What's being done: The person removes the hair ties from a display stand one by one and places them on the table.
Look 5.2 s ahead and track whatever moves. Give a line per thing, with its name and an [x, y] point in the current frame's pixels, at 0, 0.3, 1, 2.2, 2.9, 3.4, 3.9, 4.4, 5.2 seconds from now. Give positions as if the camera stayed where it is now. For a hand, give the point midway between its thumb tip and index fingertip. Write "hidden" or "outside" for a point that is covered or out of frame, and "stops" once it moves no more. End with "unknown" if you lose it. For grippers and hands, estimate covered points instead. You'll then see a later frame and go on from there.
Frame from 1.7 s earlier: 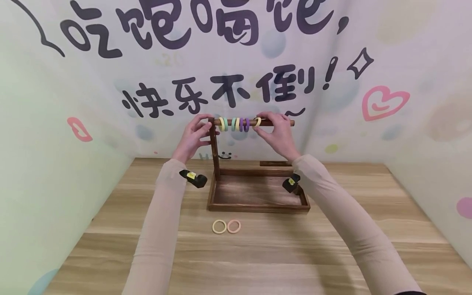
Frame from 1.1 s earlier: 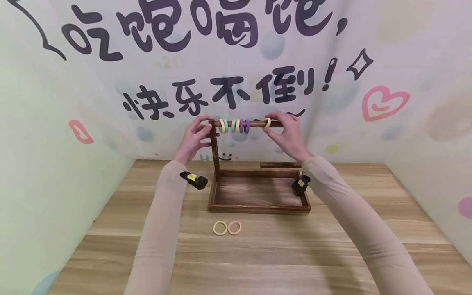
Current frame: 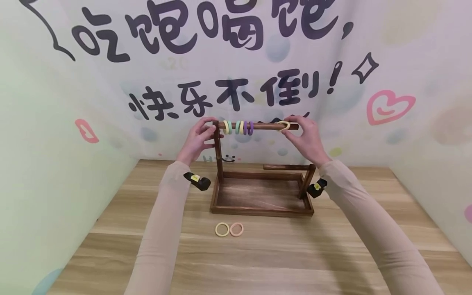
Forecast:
yellow hair tie: [284, 125] [286, 126] [292, 126] [299, 143] [282, 176] [267, 197] [254, 212] [251, 219] [252, 229]
right hand: [283, 126] [285, 127] [293, 126] [302, 143] [285, 177] [269, 197] [255, 213] [252, 218] [254, 228]

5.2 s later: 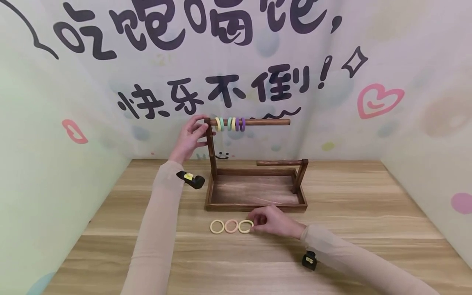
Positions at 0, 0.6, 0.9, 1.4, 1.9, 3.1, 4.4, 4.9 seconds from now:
purple hair tie: [243, 124] [243, 124] [243, 124] [243, 124] [243, 124] [242, 125] [246, 124] [258, 124]
right hand: [248, 225] [248, 204] [247, 188] [246, 167] [246, 144] [242, 123] [245, 122] [255, 122]

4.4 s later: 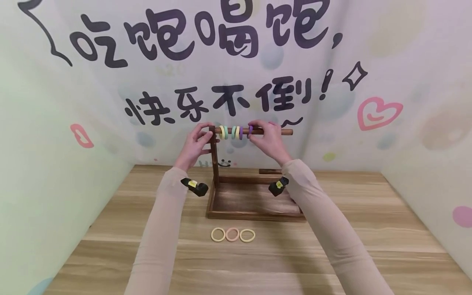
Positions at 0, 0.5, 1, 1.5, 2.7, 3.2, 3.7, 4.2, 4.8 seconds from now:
purple hair tie: [250, 131] [261, 131] [275, 130] [285, 130] [302, 143] [295, 150] [292, 165] [294, 173] [287, 189]
right hand: [249, 130] [259, 130] [272, 129] [282, 129] [302, 140] [295, 149] [291, 163] [293, 172] [287, 190]

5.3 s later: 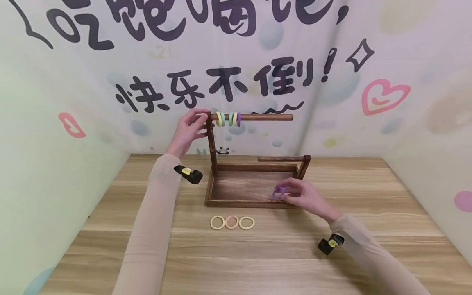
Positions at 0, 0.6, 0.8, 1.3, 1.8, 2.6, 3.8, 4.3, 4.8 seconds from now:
purple hair tie: [279, 193] [270, 206] [267, 212] [262, 218] [260, 221] stops
right hand: [278, 193] [270, 206] [268, 210] [262, 217] [262, 219] [267, 215] [256, 134] [246, 121] [239, 117]

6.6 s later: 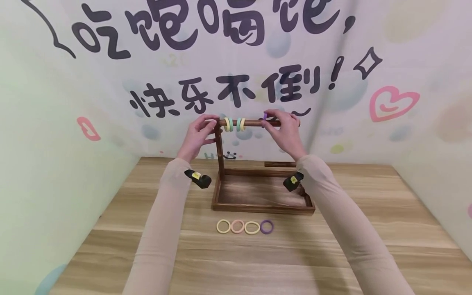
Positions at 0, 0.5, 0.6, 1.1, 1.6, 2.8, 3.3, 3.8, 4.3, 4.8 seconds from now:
purple hair tie: [265, 120] [276, 121] [278, 120] [288, 121] [299, 121] [310, 127] [307, 139] [306, 153] [306, 166] [304, 182]
right hand: [261, 118] [273, 119] [276, 119] [286, 119] [297, 119] [307, 126] [307, 137] [306, 152] [305, 166] [304, 182]

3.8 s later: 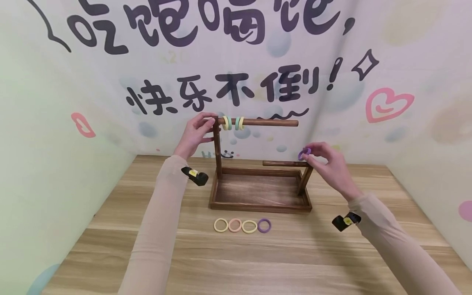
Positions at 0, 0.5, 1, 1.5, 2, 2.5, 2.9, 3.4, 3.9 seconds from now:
purple hair tie: [305, 153] [304, 166] [302, 182] [301, 191] [298, 204] [288, 214] [281, 219] [279, 220] [277, 221]
right hand: [304, 152] [303, 166] [301, 182] [301, 191] [297, 205] [286, 213] [280, 217] stops

